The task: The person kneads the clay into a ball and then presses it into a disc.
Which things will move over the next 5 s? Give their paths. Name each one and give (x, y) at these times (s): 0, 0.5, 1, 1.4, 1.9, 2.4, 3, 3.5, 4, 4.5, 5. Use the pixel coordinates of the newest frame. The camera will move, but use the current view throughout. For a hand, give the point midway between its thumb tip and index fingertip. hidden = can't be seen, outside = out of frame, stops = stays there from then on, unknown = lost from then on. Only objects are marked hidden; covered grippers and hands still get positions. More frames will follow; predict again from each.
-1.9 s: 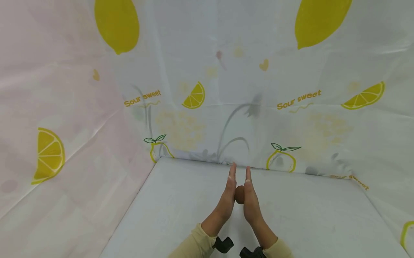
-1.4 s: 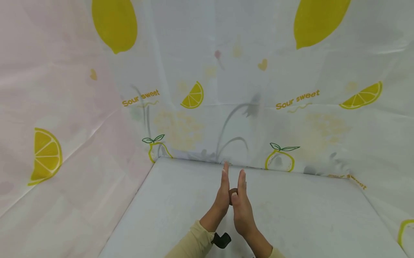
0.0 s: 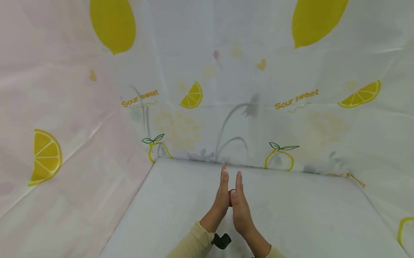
brown clay ball: (232, 198) (238, 199) (237, 197) (232, 200) (236, 199) (243, 198) (234, 198) (236, 199) (241, 200) (239, 198) (233, 199)
left hand: (222, 168) (229, 176) (226, 172) (222, 170) (226, 174) (235, 177) (226, 168) (227, 172) (234, 180) (231, 174) (222, 170)
right hand: (234, 182) (242, 174) (242, 177) (234, 186) (239, 179) (249, 173) (238, 182) (238, 182) (247, 173) (245, 178) (236, 185)

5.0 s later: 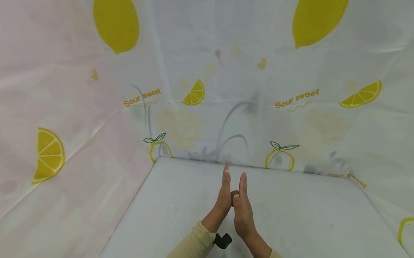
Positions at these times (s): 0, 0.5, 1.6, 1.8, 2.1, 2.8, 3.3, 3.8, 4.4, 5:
left hand: (224, 169) (233, 175) (227, 167) (228, 169) (230, 174) (230, 171) (225, 168) (230, 173) (227, 170) (223, 169)
right hand: (237, 184) (244, 172) (235, 184) (237, 181) (244, 175) (244, 176) (239, 181) (246, 171) (241, 175) (238, 180)

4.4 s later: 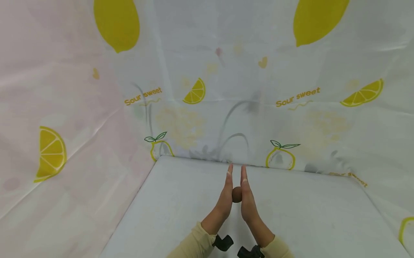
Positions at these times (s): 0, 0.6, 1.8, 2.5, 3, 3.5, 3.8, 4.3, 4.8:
left hand: (227, 168) (223, 168) (225, 166) (230, 175) (229, 173) (224, 166) (224, 168) (231, 176) (224, 168)
right hand: (241, 174) (238, 179) (242, 177) (247, 168) (245, 171) (238, 181) (238, 180) (247, 166) (240, 177)

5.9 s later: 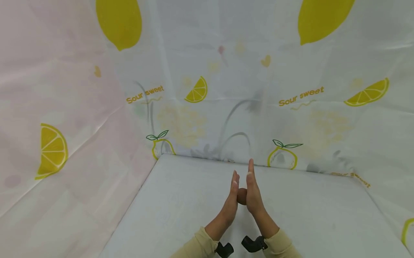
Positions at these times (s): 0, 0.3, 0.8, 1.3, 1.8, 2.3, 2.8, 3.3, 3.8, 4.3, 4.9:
left hand: (231, 176) (229, 172) (226, 167) (229, 173) (233, 175) (227, 166) (230, 173) (231, 173) (225, 166) (228, 170) (232, 174)
right hand: (247, 167) (245, 173) (235, 184) (243, 175) (249, 169) (239, 182) (242, 174) (249, 170) (242, 178) (237, 181) (248, 169)

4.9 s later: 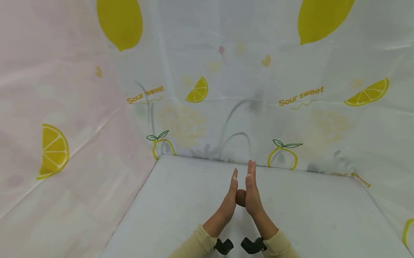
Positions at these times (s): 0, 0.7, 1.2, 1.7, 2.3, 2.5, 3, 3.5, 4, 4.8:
left hand: (232, 174) (229, 163) (232, 170) (235, 176) (231, 165) (231, 166) (234, 174) (233, 172) (227, 165) (231, 172)
right hand: (248, 169) (241, 179) (245, 175) (252, 168) (241, 179) (238, 180) (247, 170) (247, 172) (238, 180) (246, 167)

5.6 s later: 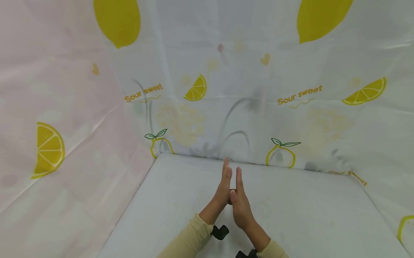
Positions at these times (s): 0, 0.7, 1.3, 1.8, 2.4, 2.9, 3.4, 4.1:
brown clay ball: (232, 196) (241, 195) (233, 198) (240, 198) (241, 196) (236, 199) (242, 199) (239, 200)
left hand: (225, 163) (231, 171) (227, 165) (232, 173) (230, 169) (229, 168) (233, 175) (228, 169)
right hand: (232, 179) (246, 167) (237, 179) (247, 168) (246, 173) (240, 179) (249, 168) (244, 179)

